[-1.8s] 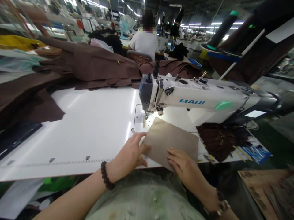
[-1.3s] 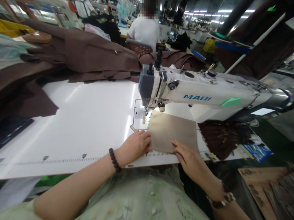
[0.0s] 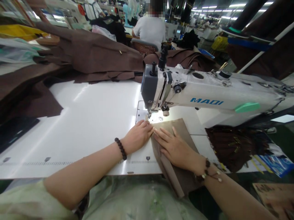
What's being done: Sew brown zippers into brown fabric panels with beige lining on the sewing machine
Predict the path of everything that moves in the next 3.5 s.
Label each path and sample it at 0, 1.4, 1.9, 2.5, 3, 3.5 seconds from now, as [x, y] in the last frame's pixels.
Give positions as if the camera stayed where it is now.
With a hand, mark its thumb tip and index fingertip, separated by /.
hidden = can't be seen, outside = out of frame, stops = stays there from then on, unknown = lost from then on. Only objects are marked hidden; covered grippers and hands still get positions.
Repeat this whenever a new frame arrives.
beige lining piece: [180, 153] hidden hidden [168, 143] [169, 133] [166, 146]
left hand: [152, 135]/[154, 131] [33, 114]/[34, 106] [128, 96]/[129, 91] [157, 179]/[159, 165] [148, 176]/[154, 172] [147, 184]/[150, 177]

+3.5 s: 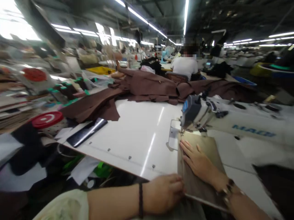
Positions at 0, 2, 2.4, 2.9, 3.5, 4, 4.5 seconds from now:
beige lining piece: [202, 168] [200, 169] [207, 161] [203, 172] [205, 177] [206, 177] [207, 180]
brown zipper: hidden [220, 148] [183, 155] [182, 158] [187, 166] [186, 168] [186, 174]
left hand: [183, 202]/[185, 198] [186, 186]/[187, 174] [183, 184]/[180, 183] [185, 185]/[180, 185] [186, 191]/[183, 195] [187, 187]/[182, 191] [181, 150]/[184, 145]
right hand: [185, 157]/[180, 146] [211, 169]/[205, 164] [193, 170]/[183, 167] [185, 146]/[183, 140] [188, 152]/[182, 144] [187, 155]/[182, 144] [188, 158]/[182, 145]

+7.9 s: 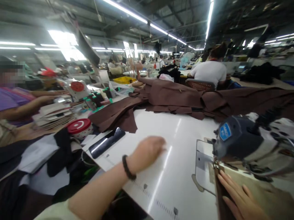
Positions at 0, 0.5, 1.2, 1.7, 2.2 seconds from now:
beige lining piece: [257, 199] [262, 206] [270, 217] outside outside
brown zipper: [221, 199] [223, 205] [226, 215] outside outside
brown fabric panel with slit: [113, 111] [116, 109] [150, 172] [166, 170] [182, 159]
left hand: [161, 149]/[162, 145] [114, 115]/[112, 114] outside/[191, 198] outside/[212, 219] [228, 205]/[234, 193]

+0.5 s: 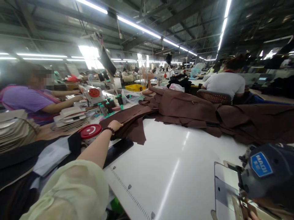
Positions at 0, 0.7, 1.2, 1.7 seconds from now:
brown fabric panel with slit: [126, 117] [165, 212] [195, 215] [225, 207]
left hand: [124, 123]/[123, 122] outside outside outside

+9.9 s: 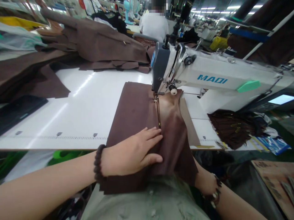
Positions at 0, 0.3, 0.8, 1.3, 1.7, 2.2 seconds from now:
brown fabric panel with slit: [149, 134] [154, 139] [153, 139] [153, 139] [155, 136] [154, 134]
left hand: [161, 158]/[164, 139] [152, 153]/[157, 139] [157, 150]/[161, 141] [156, 152]/[160, 141] [155, 153]/[160, 142] [160, 152]/[163, 141]

